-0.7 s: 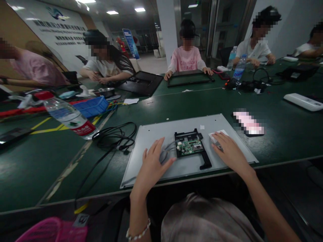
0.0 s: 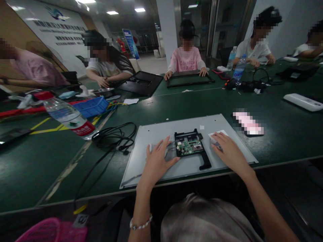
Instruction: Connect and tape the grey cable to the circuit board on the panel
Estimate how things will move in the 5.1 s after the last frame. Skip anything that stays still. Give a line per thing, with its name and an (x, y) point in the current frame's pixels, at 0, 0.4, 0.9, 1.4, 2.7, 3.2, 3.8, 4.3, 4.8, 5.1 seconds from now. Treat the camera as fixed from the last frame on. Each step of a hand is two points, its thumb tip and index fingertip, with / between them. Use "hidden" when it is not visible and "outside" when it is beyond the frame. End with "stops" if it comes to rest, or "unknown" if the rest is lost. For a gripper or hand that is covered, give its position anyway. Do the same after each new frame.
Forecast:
long white tape strip: hidden (150, 153) (150, 153) (150, 153) (150, 153) (150, 153) (150, 153) (151, 151) (158, 154) (160, 157)
small white tape piece: (202, 127) (202, 127) (201, 127) (199, 126) (190, 132) stops
small white tape piece: hidden hidden (218, 148) (218, 148) (217, 147) (205, 145) stops
left hand: (176, 157)/(170, 137) (183, 154)/(174, 135) (185, 156)/(180, 138) (185, 156)/(179, 138) (185, 156)/(179, 139) (185, 156)/(180, 139) (184, 154)/(180, 137) (150, 169)/(151, 155) (155, 165)/(160, 159) (165, 167)/(165, 158)

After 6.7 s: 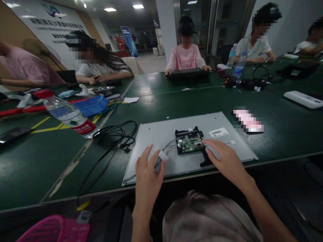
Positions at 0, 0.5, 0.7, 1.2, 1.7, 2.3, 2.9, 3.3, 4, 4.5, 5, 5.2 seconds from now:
long white tape strip: (163, 155) (157, 149) (155, 151) (149, 158) (149, 149) stops
small white tape piece: (190, 129) (190, 129) (190, 129) (190, 129) (191, 129) (201, 127) (212, 126) (212, 126) (212, 126) (212, 126) (211, 126) (205, 123)
small white tape piece: (204, 143) (204, 142) (208, 143) (217, 144) stops
left hand: (163, 161)/(162, 152) (164, 160)/(169, 150) (154, 155)/(158, 146) (156, 155)/(156, 147) (192, 131)/(192, 128) (193, 123)/(192, 125) (206, 129)/(203, 128) (162, 149)/(161, 138) (160, 151)/(160, 140) (189, 148)/(190, 136) stops
right hand: (210, 151)/(202, 143) (208, 145)/(204, 144) (215, 139)/(210, 138) (224, 143)/(217, 137) (224, 144)/(218, 137) (224, 145)/(218, 138) (223, 145)/(217, 136) (215, 151)/(210, 141) (218, 144)/(213, 137) (218, 132)/(214, 127) (215, 127)/(213, 129) (208, 124)/(205, 125)

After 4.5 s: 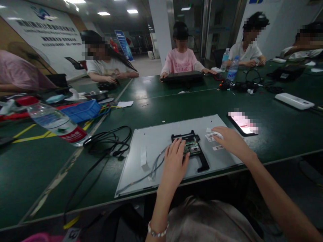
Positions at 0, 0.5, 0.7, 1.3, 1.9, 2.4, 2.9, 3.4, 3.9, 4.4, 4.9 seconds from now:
long white tape strip: (143, 157) (143, 157) (143, 157) (143, 157) (143, 157) (143, 157) (143, 157) (143, 157) (144, 157) (153, 156) (160, 158)
small white tape piece: (208, 130) (208, 130) (202, 127) (190, 130) (179, 133) stops
small white tape piece: (215, 149) (215, 149) (215, 149) (215, 149) (215, 149) (215, 149) (204, 141) (202, 145) stops
left hand: (187, 154)/(187, 141) (188, 155)/(186, 143) (188, 155)/(187, 143) (188, 155)/(187, 143) (188, 155)/(186, 142) (189, 155)/(186, 142) (188, 155)/(187, 142) (189, 155)/(186, 142) (147, 167)/(146, 156) (152, 167)/(155, 163) (159, 168)/(157, 156)
right hand: (215, 136)/(211, 130) (212, 130)/(210, 133) (205, 128)/(202, 129) (182, 134)/(181, 136) (216, 133)/(210, 132) (220, 139)/(216, 140) (206, 143)/(204, 146) (204, 146)/(199, 149) (211, 152)/(205, 149) (206, 155)/(198, 152) (175, 169)/(167, 163)

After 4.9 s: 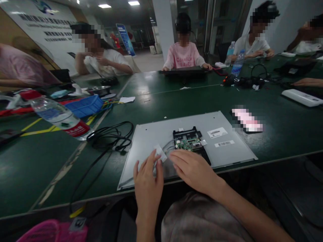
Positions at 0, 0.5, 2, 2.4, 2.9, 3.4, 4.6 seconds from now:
long white tape strip: (160, 153) (161, 151) (157, 146) (149, 145) (149, 146) (149, 151) (149, 151)
small white tape piece: (203, 143) (203, 143) (203, 143) (200, 139) (216, 145) stops
left hand: (160, 163)/(158, 151) (159, 157)/(158, 144) (156, 157)/(161, 148) (149, 160)/(155, 151) (151, 159)/(151, 152) (189, 150)/(188, 139) (189, 152)/(188, 141)
right hand: (176, 165)/(168, 159) (163, 180)/(161, 165) (210, 140)/(204, 132) (204, 140)/(198, 138) (221, 137)/(213, 132) (222, 137)/(215, 131) (209, 123)/(207, 126)

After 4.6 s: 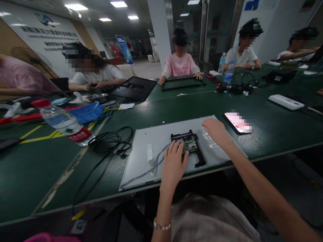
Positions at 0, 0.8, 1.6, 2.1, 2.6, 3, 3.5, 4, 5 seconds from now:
small white tape piece: (177, 133) (177, 133) (177, 133) (177, 133) (203, 129) (203, 127) hidden hidden hidden
left hand: (186, 153)/(185, 143) (183, 152)/(178, 140) (183, 152)/(179, 143) stops
right hand: (204, 126)/(202, 129) (208, 131)/(204, 128) (210, 133)/(205, 128) (208, 132)/(205, 128) (207, 131)/(205, 132) (205, 127)/(202, 128) (180, 132)/(179, 133) (179, 136)/(177, 136) (213, 139)/(210, 139)

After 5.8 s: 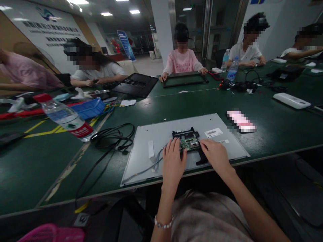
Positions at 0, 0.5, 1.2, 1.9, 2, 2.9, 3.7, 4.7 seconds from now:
long white tape strip: (151, 149) (151, 149) (150, 149) (161, 152) (160, 152) (161, 154) (162, 154) hidden
left hand: (184, 150)/(180, 140) (177, 152)/(177, 141) (151, 157)/(154, 154) (166, 166)/(168, 161) (166, 166)/(168, 160) (157, 161)/(157, 151) (163, 159)/(162, 148) (151, 157)/(156, 150)
right hand: (203, 143)/(199, 145) (210, 148)/(203, 143) (209, 150)/(203, 144) unknown

